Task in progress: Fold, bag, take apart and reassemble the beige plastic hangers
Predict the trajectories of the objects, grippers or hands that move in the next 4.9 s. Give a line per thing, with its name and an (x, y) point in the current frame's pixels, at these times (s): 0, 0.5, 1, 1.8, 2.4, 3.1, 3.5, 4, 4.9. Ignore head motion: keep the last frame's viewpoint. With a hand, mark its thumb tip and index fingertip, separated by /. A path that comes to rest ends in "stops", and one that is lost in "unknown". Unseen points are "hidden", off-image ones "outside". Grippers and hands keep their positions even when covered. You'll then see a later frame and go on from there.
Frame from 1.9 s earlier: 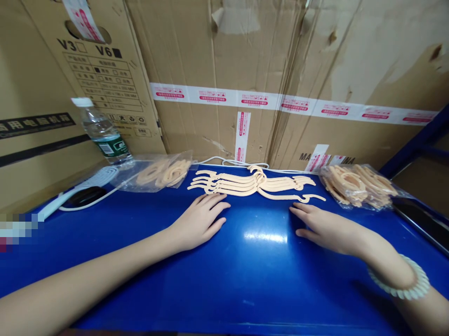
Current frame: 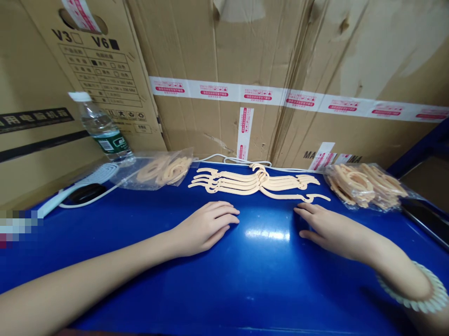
beige folding plastic hanger: (260, 187) (260, 187) (260, 188) (262, 182) (271, 172) (251, 179) (252, 180) (249, 181) (246, 226)
left hand: (228, 226)/(239, 225) (228, 226)/(239, 225) (229, 231)/(242, 230) (232, 235)/(244, 225) (223, 195)/(217, 182) (226, 199)/(227, 198) (226, 201)/(228, 199) (223, 199)/(224, 194) (227, 203)/(221, 180)
right hand: (302, 228)/(292, 214) (302, 225)/(291, 213) (296, 201)/(286, 192) (289, 196)/(288, 197) (294, 192)/(294, 189) (298, 193)/(297, 193) (304, 194)/(296, 189) (293, 193)/(286, 184) (272, 215)/(270, 213)

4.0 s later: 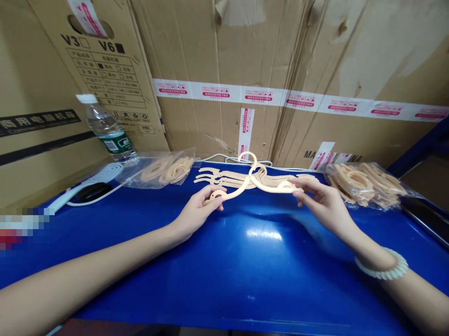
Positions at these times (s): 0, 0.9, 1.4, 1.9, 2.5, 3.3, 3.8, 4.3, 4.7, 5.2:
beige folding plastic hanger: (250, 179) (248, 223) (247, 226) (252, 221) (254, 222) (250, 225) (252, 226) (249, 224) (246, 223) (243, 218)
left hand: (225, 197)/(226, 192) (229, 201)/(223, 179) (234, 210)/(234, 207) (237, 230)/(251, 206) (236, 232)/(251, 207) (237, 233)/(250, 210) (241, 259)/(263, 234) (239, 252)/(257, 242) (239, 247)/(254, 240) (235, 237)/(250, 229)
right hand: (293, 191)/(287, 182) (273, 212)/(271, 211) (267, 231)/(252, 219) (269, 228)/(254, 213) (270, 232)/(255, 215) (290, 195)/(302, 201) (297, 186)/(316, 209) (298, 186)/(310, 205) (303, 182)/(319, 207) (303, 185)/(322, 209)

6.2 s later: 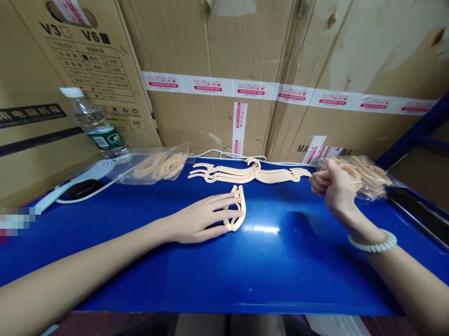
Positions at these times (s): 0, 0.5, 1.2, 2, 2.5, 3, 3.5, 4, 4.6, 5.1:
beige folding plastic hanger: (255, 176) (255, 176) (256, 176) (269, 154) (248, 174) (246, 180) (248, 179) (247, 207) (243, 214) (247, 209)
left hand: (227, 229)/(245, 216) (221, 197)/(229, 185) (221, 199)/(227, 187) (218, 189)/(221, 184) (221, 193)/(221, 175) (221, 188)/(219, 182) (224, 192)/(222, 187) (226, 197)/(220, 183) (232, 204)/(224, 192) (238, 222)/(245, 203)
right hand: (328, 155)/(334, 184) (288, 190)/(286, 180) (294, 190)/(286, 181) (306, 175)/(305, 171) (284, 194)/(277, 193) (289, 193)/(281, 192) (290, 189)/(284, 176) (287, 191)/(283, 182) (262, 225)/(249, 216) (261, 228)/(246, 210)

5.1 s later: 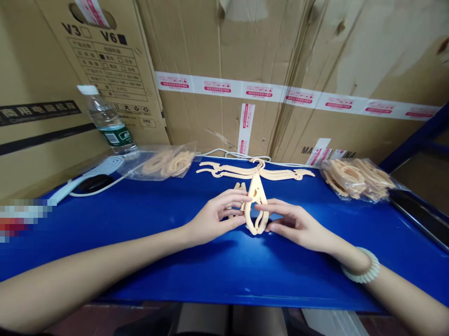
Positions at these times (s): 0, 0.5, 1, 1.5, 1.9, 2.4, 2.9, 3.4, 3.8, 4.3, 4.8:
left hand: (246, 219)/(253, 202) (246, 220)/(253, 194) (246, 231)/(256, 194) (240, 223)/(251, 204) (242, 221)/(251, 204) (240, 218)/(248, 198) (233, 199)/(233, 193) (233, 200)/(233, 195) stops
right hand: (269, 226)/(254, 208) (273, 220)/(261, 207) (272, 225)/(258, 215) (273, 220)/(262, 212) (271, 221)/(262, 206) (270, 234)/(264, 218) (280, 205)/(291, 204) (299, 185)/(319, 202) (301, 182)/(315, 203) (288, 192)/(287, 180) (292, 190)/(289, 187)

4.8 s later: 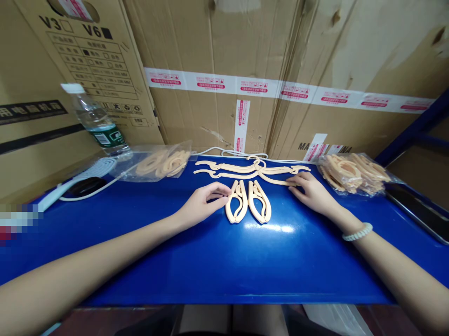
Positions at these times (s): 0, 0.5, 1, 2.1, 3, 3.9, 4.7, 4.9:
beige folding plastic hanger: (258, 173) (268, 161) (267, 164) (253, 174) (257, 211) (258, 200) (255, 199) (255, 204)
left hand: (231, 199)/(232, 195) (231, 199)/(231, 194) (224, 187)/(215, 170) (226, 188)/(228, 180) (232, 196)/(231, 185) (241, 212)/(246, 196) (243, 216)/(249, 189) (244, 221)/(251, 192)
right hand: (290, 186)/(286, 183) (295, 183)/(298, 183) (297, 186)/(292, 181) (296, 187)/(285, 180) (291, 188)/(293, 182) (276, 216)/(261, 195) (279, 229)/(261, 198) (278, 233)/(259, 201)

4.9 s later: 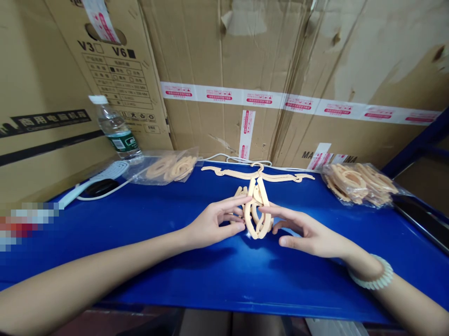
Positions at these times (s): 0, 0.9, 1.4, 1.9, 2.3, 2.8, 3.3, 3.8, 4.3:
beige folding plastic hanger: (261, 211) (258, 209) (254, 205) stops
beige folding plastic hanger: (257, 211) (282, 218) (276, 211) stops
beige folding plastic hanger: (260, 175) (260, 175) (260, 175) (260, 175) (260, 175) (260, 175) (264, 179) (264, 181) (274, 168)
left hand: (246, 227)/(254, 199) (247, 264)/(266, 229) (242, 249)/(260, 219) (226, 220)/(242, 204) (228, 204)/(233, 195) (223, 199)/(226, 196) (226, 199)/(227, 195) (227, 200)/(226, 197) (220, 199)/(225, 197)
right hand: (279, 240)/(262, 208) (292, 241)/(274, 211) (280, 232)/(270, 205) (280, 228)/(271, 203) (288, 206)/(283, 187) (284, 196)/(284, 178) (288, 193)/(285, 183) (293, 191)/(287, 191) (298, 188)/(298, 189)

